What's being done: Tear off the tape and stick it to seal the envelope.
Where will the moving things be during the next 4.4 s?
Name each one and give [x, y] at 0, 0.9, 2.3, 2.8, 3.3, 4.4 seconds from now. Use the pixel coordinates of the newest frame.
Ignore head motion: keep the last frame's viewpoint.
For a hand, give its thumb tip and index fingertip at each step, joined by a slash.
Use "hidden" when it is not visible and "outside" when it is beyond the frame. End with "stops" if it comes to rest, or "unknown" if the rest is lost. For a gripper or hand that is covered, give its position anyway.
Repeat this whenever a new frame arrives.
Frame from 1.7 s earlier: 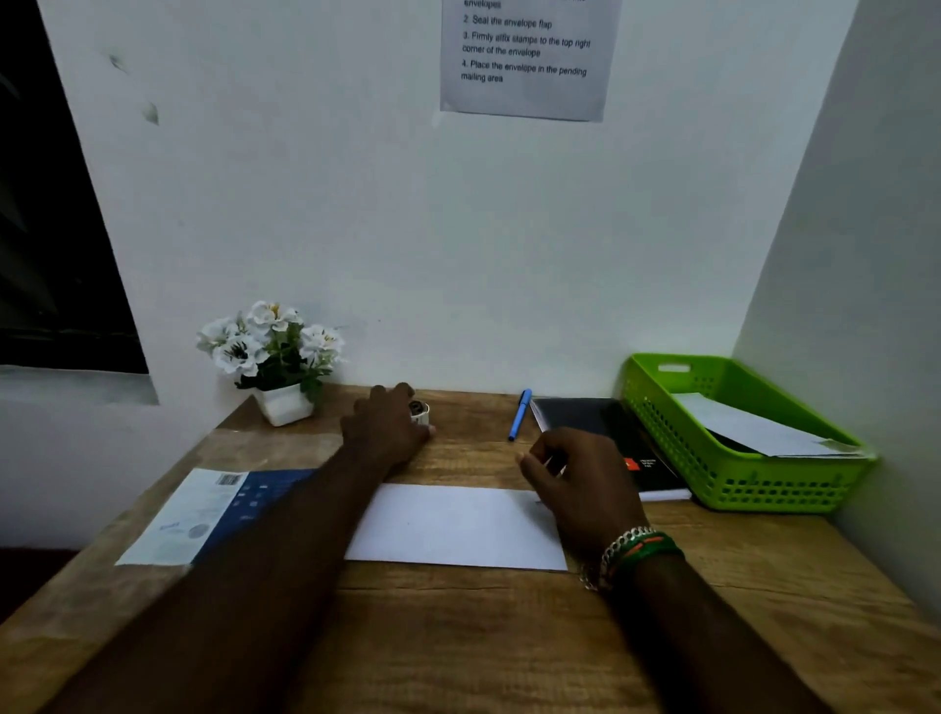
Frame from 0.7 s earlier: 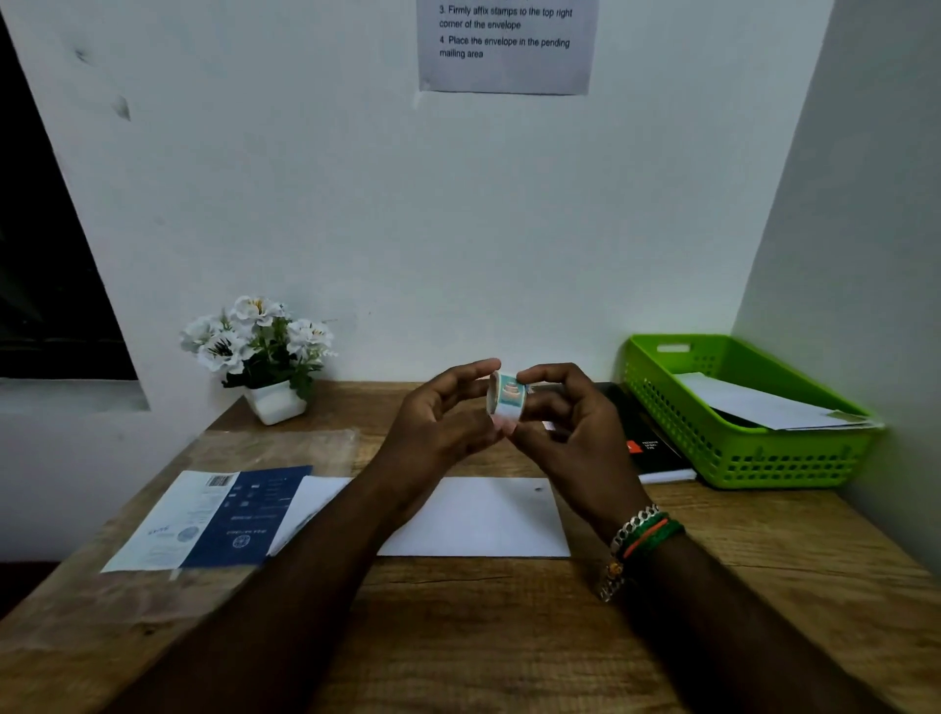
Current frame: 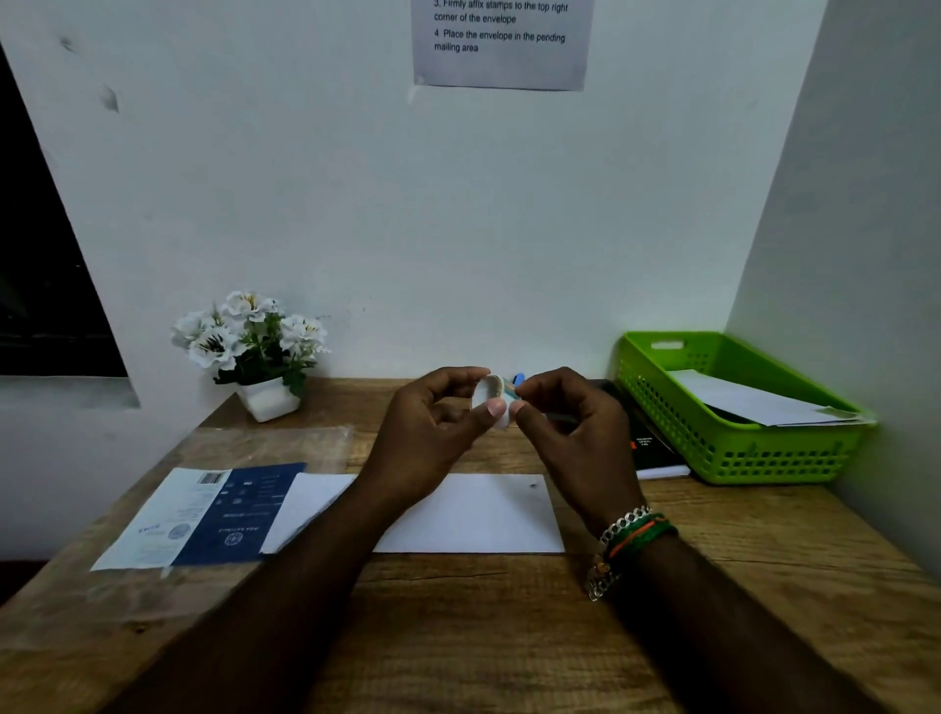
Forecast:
left hand: [502, 400]/[489, 372] [510, 423]/[486, 373] [511, 427]/[488, 375] [513, 433]/[494, 378] [508, 424]/[497, 376] [500, 419]/[499, 380]
right hand: [513, 402]/[519, 396] [517, 401]/[515, 409] [524, 405]/[518, 416] [521, 414]/[518, 424] [513, 412]/[515, 427] [514, 411]/[511, 429]

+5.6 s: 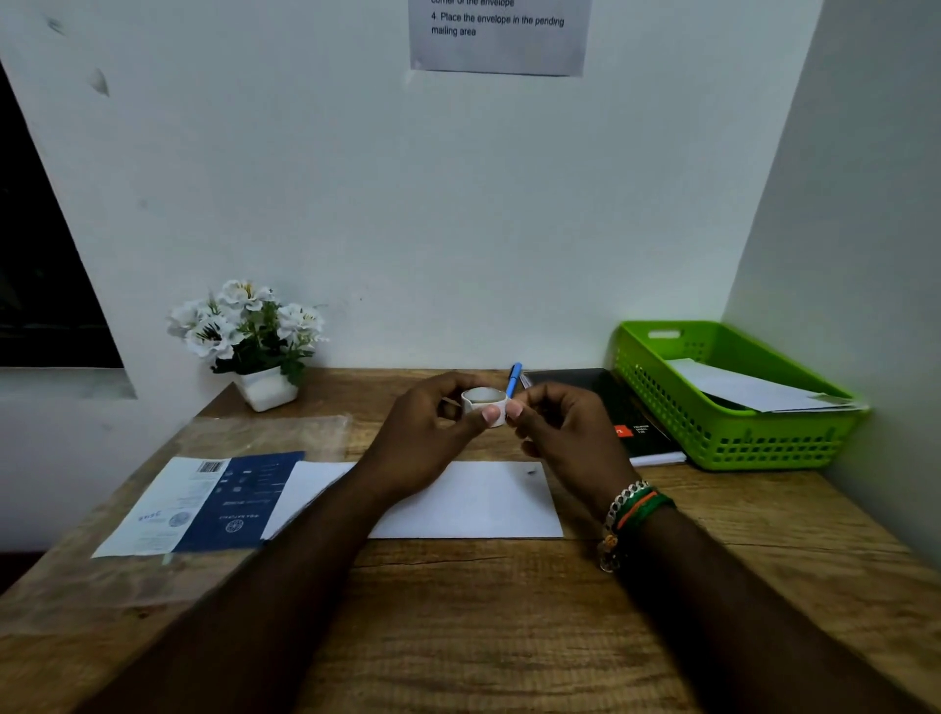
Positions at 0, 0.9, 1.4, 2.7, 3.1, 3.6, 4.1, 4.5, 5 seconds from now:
left hand: [498, 403]/[496, 386] [485, 405]/[502, 390] [498, 406]/[489, 381] [492, 407]/[498, 386] [507, 409]/[496, 385] [491, 406]/[499, 387] [480, 401]/[499, 382] [480, 404]/[500, 386] [479, 409]/[499, 393]

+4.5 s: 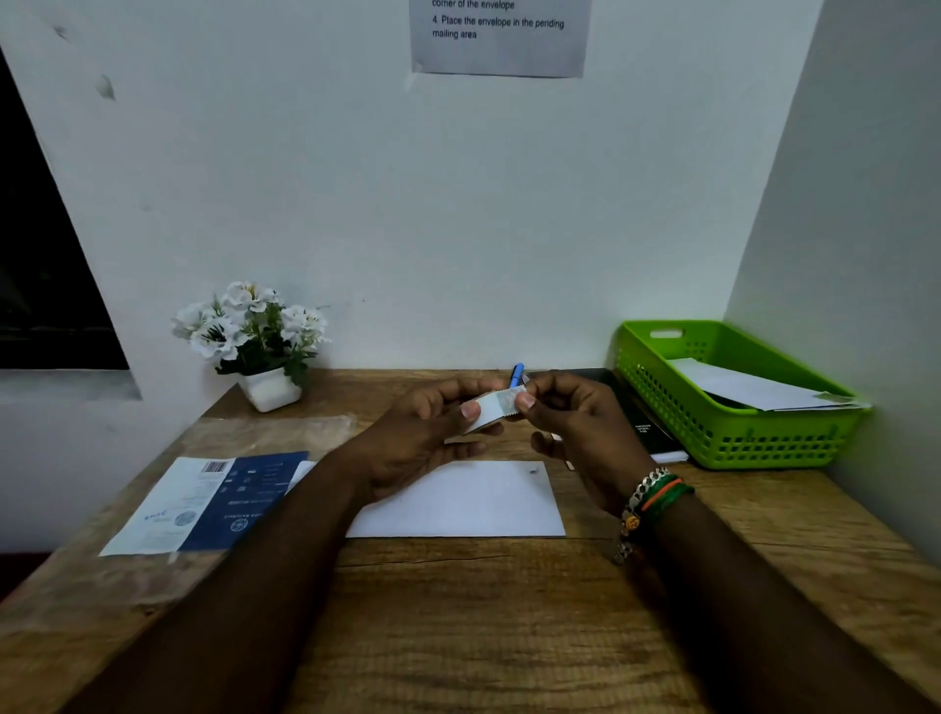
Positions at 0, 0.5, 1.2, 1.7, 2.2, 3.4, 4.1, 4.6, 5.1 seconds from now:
small white roll of stamp tape: [479, 412] [479, 418] [428, 383] [425, 393] [422, 404] stops
small green and orange stamp: [510, 400] [516, 405] [559, 405] [555, 403] [558, 401] [534, 431] [537, 450] [530, 463] [530, 463]
left hand: [481, 404]/[501, 386] [481, 409]/[501, 393] [437, 390]/[439, 368] [430, 402]/[439, 396] [432, 376]/[450, 384] [525, 431]/[539, 405] [507, 430]/[509, 430] [520, 448]/[517, 449] [527, 452]/[521, 456]
right hand: [518, 397]/[519, 403] [522, 400]/[525, 403] [563, 397]/[562, 406] [556, 396]/[557, 409] [559, 393]/[561, 404] [544, 418]/[546, 425] [542, 435]/[552, 459] [538, 451]/[550, 468] [536, 457]/[546, 470]

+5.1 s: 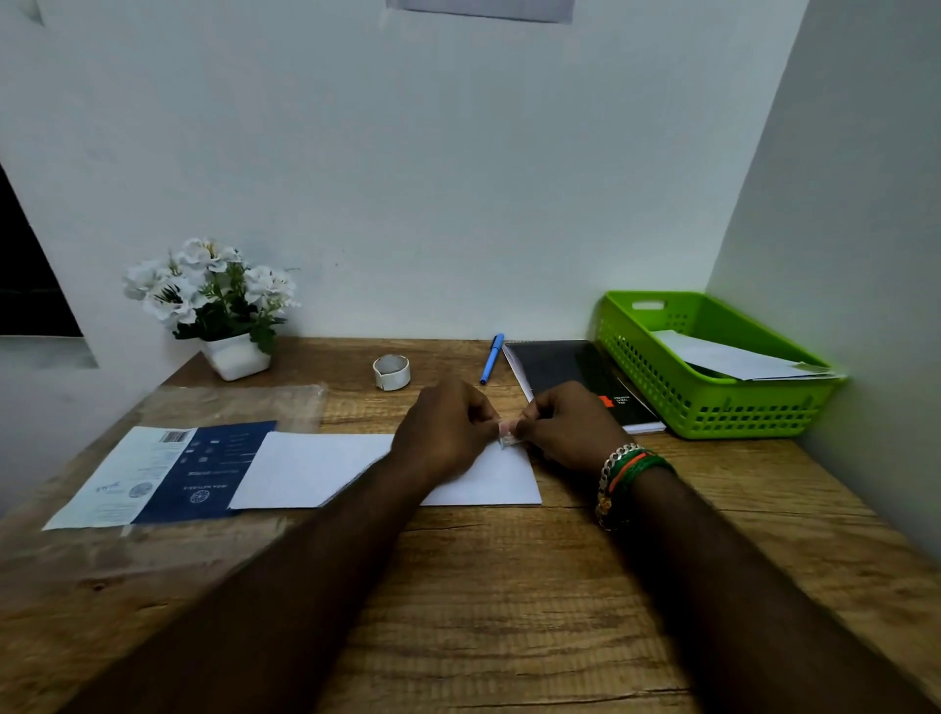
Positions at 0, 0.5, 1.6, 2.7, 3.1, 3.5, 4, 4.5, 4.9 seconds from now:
left hand: [505, 422]/[499, 425] [500, 429]/[501, 429] [500, 429]/[502, 429] [510, 441]/[505, 428] [494, 432]/[505, 427] [507, 436]/[506, 432] [494, 422]/[504, 429] [511, 447]/[508, 425] [338, 476]/[302, 449]
right hand: [514, 426]/[524, 440] [506, 432]/[518, 438] [502, 433]/[519, 441] [529, 417]/[539, 422] [518, 437]/[534, 437] [514, 445]/[536, 444] [515, 443]/[539, 443] [528, 429]/[542, 433] [513, 479]/[539, 464]

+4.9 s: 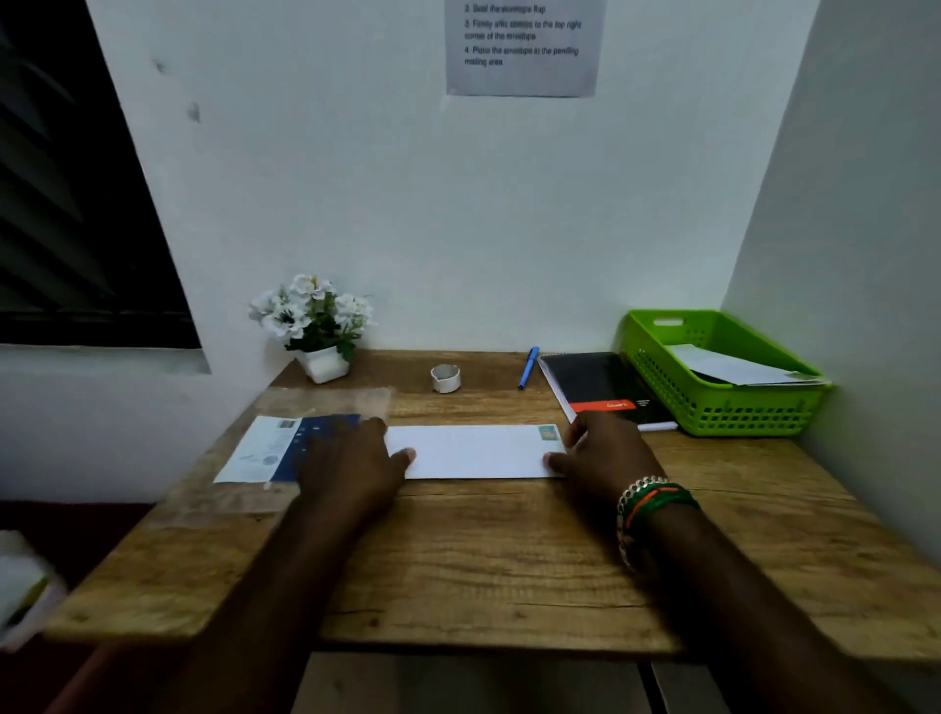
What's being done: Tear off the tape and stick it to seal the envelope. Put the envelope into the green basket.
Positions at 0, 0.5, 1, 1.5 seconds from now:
long white envelope: [450, 452] [451, 432] [656, 356] [782, 373]
small green and orange stamp: [548, 433] [546, 411] [801, 356] [884, 388]
left hand: [411, 454]/[382, 434] [359, 409]/[343, 385] [529, 314]/[526, 302] [735, 414]/[711, 376]
right hand: [546, 461]/[567, 449] [551, 456]/[561, 440] [786, 397]/[792, 396] [842, 395]/[844, 406]

